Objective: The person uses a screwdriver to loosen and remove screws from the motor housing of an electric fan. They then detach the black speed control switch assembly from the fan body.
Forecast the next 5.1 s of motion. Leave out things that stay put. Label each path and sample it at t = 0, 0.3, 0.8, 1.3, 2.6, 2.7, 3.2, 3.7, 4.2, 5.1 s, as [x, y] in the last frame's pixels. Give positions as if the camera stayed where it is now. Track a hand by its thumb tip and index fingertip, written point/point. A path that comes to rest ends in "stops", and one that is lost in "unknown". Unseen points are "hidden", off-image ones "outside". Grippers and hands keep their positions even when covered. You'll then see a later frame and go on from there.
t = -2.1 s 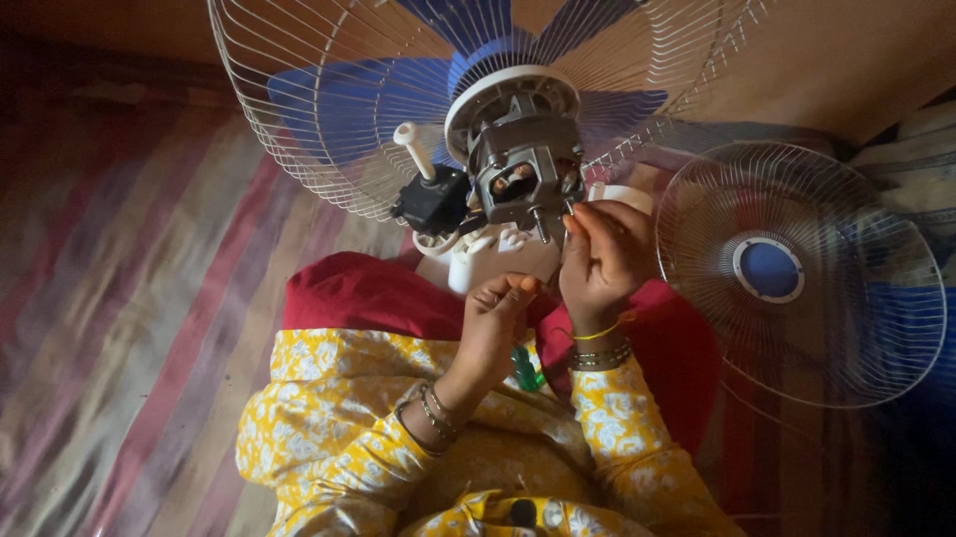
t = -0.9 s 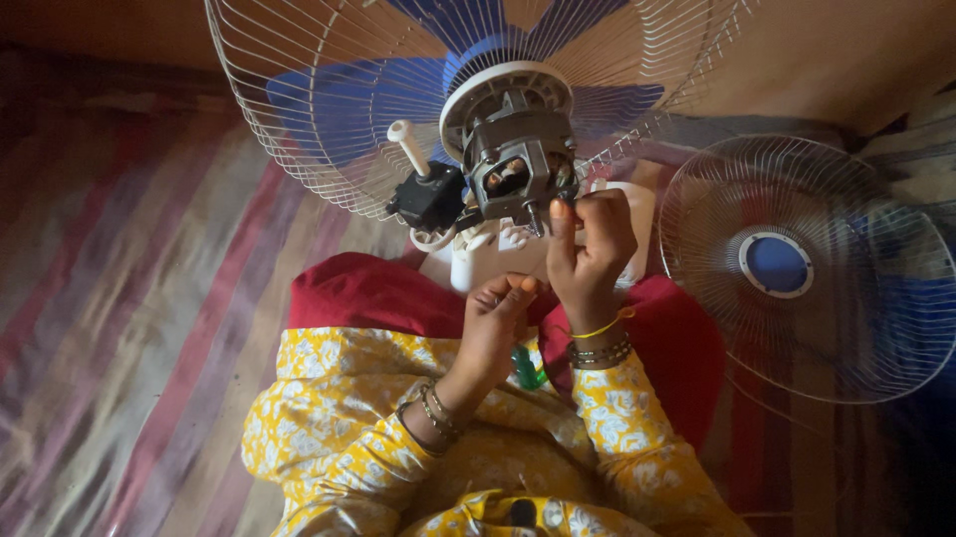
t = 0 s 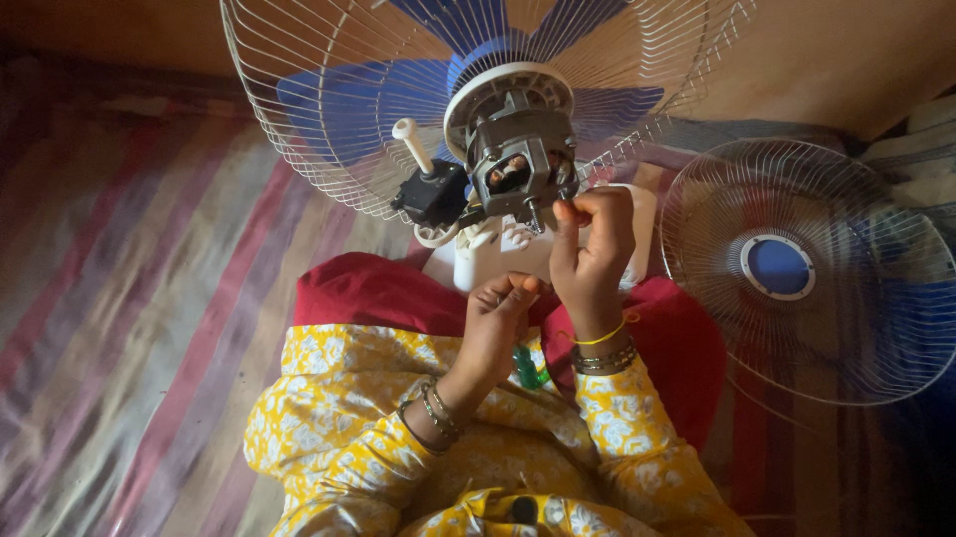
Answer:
green-handled screwdriver: [523, 361] [523, 361] [523, 361] [523, 361] [523, 361] [523, 361] [523, 361] [523, 361] [523, 361] [588, 358]
left hand: [530, 280]/[542, 291] [528, 280]/[540, 289] [526, 282]/[538, 291] [514, 280]/[526, 291] [511, 278]/[521, 289] [509, 278]/[521, 289] [510, 278]/[522, 290] [509, 278]/[521, 288] [503, 274]/[518, 283] [465, 273]/[511, 255]
right hand: [559, 203]/[572, 210] [554, 208]/[574, 205] [556, 204]/[572, 208] [565, 201]/[575, 198] [565, 199]/[565, 185] [560, 203]/[565, 187] [571, 202]/[613, 191] [576, 207]/[612, 199] [584, 216]/[632, 190] [582, 438]/[613, 393]

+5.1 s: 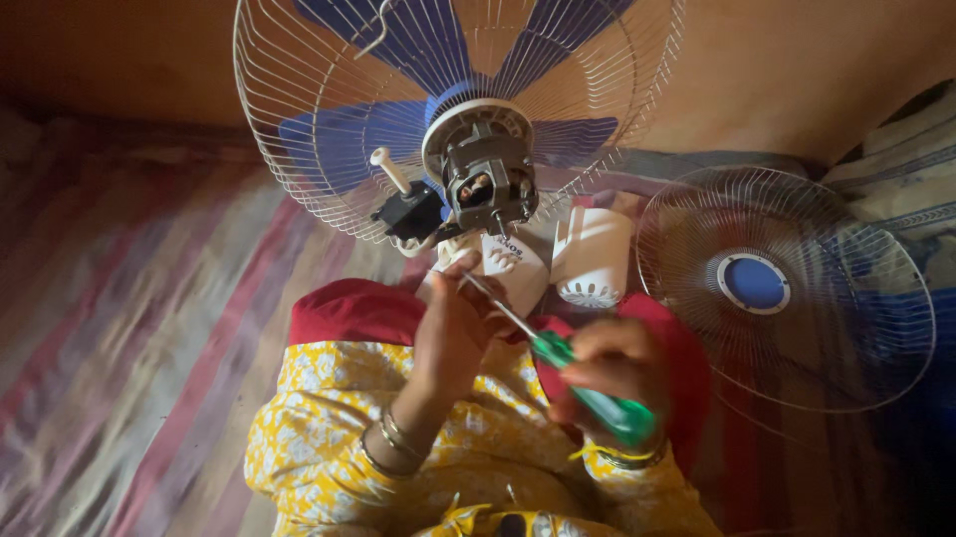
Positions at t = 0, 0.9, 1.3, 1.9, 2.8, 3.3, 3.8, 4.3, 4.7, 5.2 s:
green-handled screwdriver: [556, 352] [594, 329] [586, 327] [584, 328] [575, 327] [565, 319] [576, 345] [575, 344] [574, 330] [574, 331]
left hand: [436, 276]/[479, 261] [566, 324]/[573, 290] [557, 318]/[563, 288] [554, 321]/[562, 288] [553, 292]/[559, 299] [539, 279]/[552, 279] [554, 304]/[572, 299] [553, 309]/[571, 302] [556, 294]/[573, 288] [556, 295]/[575, 288]
right hand: [541, 415]/[565, 370] [580, 377]/[615, 368] [573, 371]/[606, 362] [569, 372]/[603, 366] [560, 355]/[566, 375] [558, 376]/[590, 364] [541, 400]/[593, 383] [535, 366]/[582, 356] [536, 354]/[580, 345] [537, 352]/[577, 344]

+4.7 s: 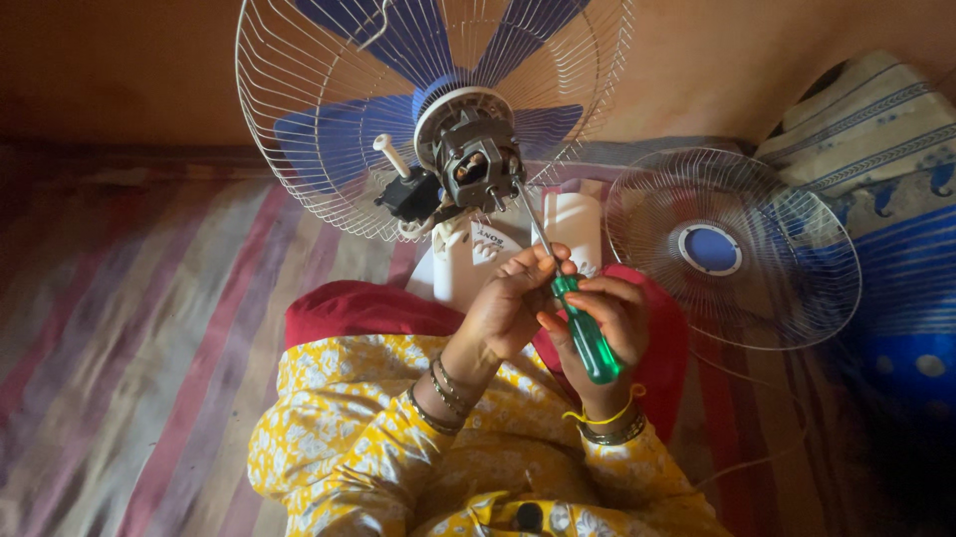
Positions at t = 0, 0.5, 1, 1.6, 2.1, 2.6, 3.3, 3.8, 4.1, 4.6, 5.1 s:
green-handled screwdriver: [566, 289] [567, 291] [568, 292] [567, 292] [569, 292] [570, 290] [565, 272] [557, 303] [558, 295] [544, 305] [563, 287]
left hand: [546, 260]/[561, 254] [546, 262]/[562, 254] [547, 264]/[562, 255] [547, 263]/[563, 254] [548, 263]/[563, 256] [548, 262]/[563, 255] [520, 270]/[550, 286] [544, 311]/[570, 297] [542, 303]/[575, 277] [538, 296]/[566, 277] [532, 301]/[539, 267]
right hand: [537, 310]/[576, 294] [538, 308]/[573, 295] [540, 311]/[575, 295] [541, 311]/[576, 295] [543, 312]/[576, 295] [545, 318]/[601, 289] [562, 301]/[587, 291] [554, 375]/[620, 354] [571, 360]/[598, 361] [539, 380]/[562, 369] [588, 356]/[617, 355]

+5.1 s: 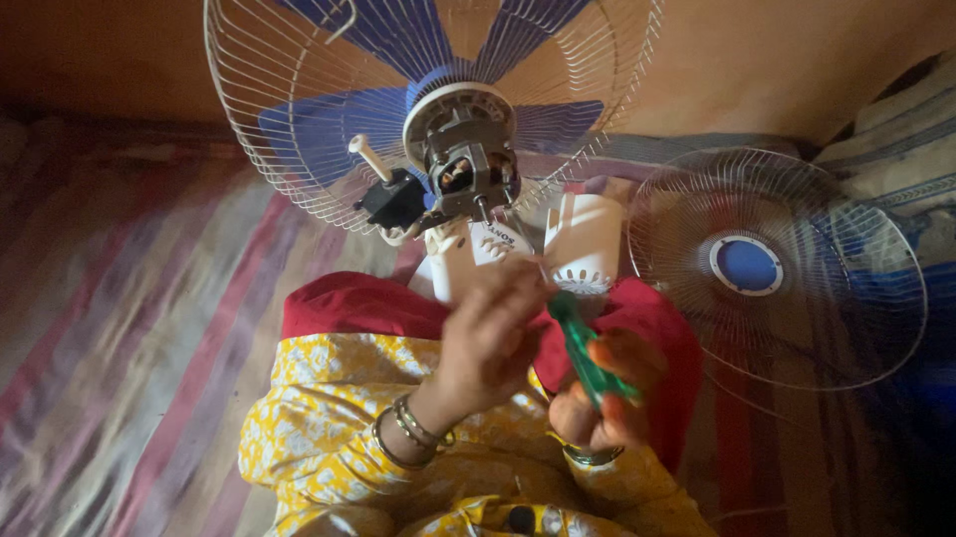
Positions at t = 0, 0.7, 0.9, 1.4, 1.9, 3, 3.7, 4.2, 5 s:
green-handled screwdriver: [566, 313] [618, 311] [619, 319] [617, 321] [592, 316] [564, 309] [553, 289] [547, 291] [563, 304]
left hand: [532, 323]/[540, 290] [521, 207]/[512, 194] [520, 203]/[513, 192] [526, 198]/[510, 194] [513, 208]/[509, 192] [497, 218]/[495, 198] [530, 234]/[553, 235] [540, 259]/[548, 276] [543, 287]/[566, 276]
right hand: [587, 392]/[618, 399] [672, 379]/[718, 370] [690, 407]/[725, 403] [669, 412]/[705, 401] [641, 404]/[683, 407] [601, 402]/[634, 413] [550, 356]/[586, 336] [543, 359]/[558, 342] [555, 353]/[609, 331]

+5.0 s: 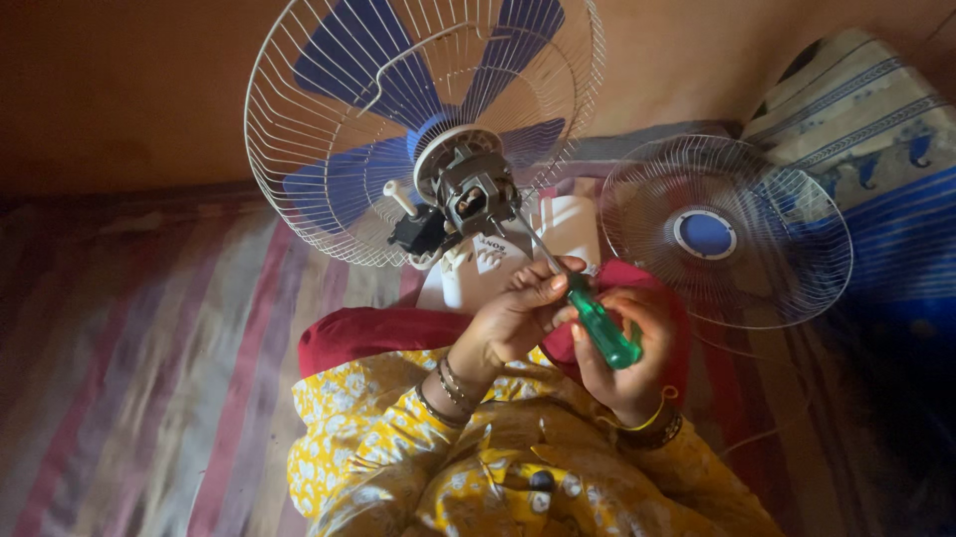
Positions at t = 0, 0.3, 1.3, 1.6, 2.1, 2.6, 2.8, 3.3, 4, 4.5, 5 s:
green-handled screwdriver: [578, 289] [580, 286] [557, 304] [558, 319] [539, 363] stops
small metal screw: [512, 206] [512, 206] [512, 206] [512, 206] [497, 211] [515, 211] [520, 211] [513, 210] [516, 215] [524, 216] [528, 224]
left hand: [557, 279]/[574, 268] [566, 281]/[575, 283] [549, 293]/[552, 286] [570, 322]/[561, 314] [552, 353]/[539, 349] [547, 355]/[540, 350] [553, 356]/[540, 350] [553, 361]/[539, 355] [548, 359]/[540, 354] stops
right hand: [581, 328]/[621, 301] [598, 323]/[631, 310] [575, 366]/[587, 354] [636, 335]/[632, 294] [492, 222]/[503, 203] [520, 216]/[525, 206] [525, 215]/[533, 207] [524, 217]/[524, 209] [523, 217]/[532, 217] [528, 217]/[531, 219] [518, 225]/[540, 222]

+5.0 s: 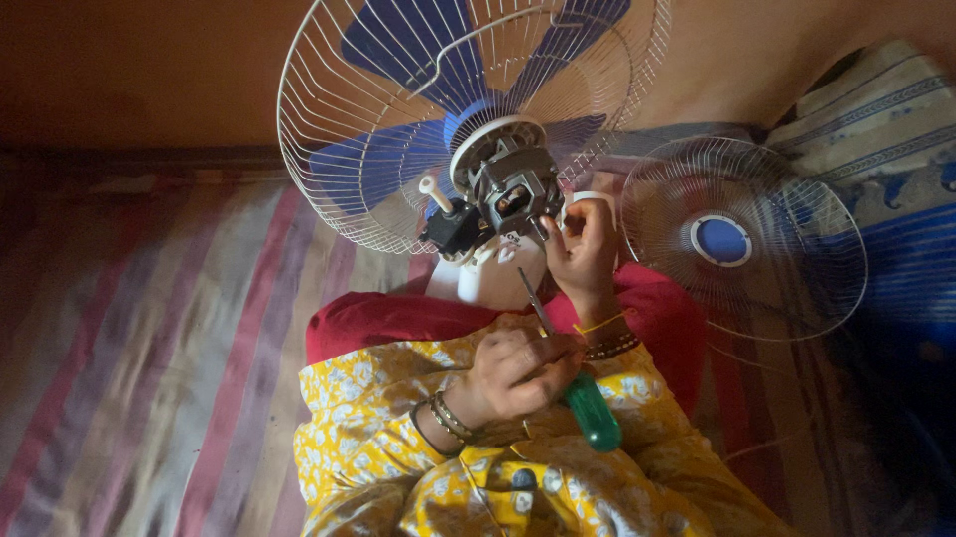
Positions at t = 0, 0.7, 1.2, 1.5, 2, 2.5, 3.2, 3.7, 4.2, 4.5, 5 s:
green-handled screwdriver: [571, 371] [571, 370] [572, 373] [572, 373] [570, 374] [573, 375] [584, 377] [596, 331] stops
left hand: [572, 365]/[570, 365] [575, 371]/[570, 367] [576, 366]/[575, 364] [577, 368]/[573, 366] [573, 370]/[568, 368] [576, 372]/[572, 368] [591, 378]/[595, 372] [592, 358]/[619, 344] [594, 354]/[621, 342] [593, 355]/[618, 344] [590, 361]/[595, 352]
right hand: [545, 217]/[569, 215] [553, 213]/[562, 208] [555, 211]/[559, 206] [550, 214]/[561, 212] [554, 217]/[565, 213] [558, 213]/[568, 209] [571, 242]/[593, 219] [579, 267]/[560, 277] [584, 267]/[567, 277] stops

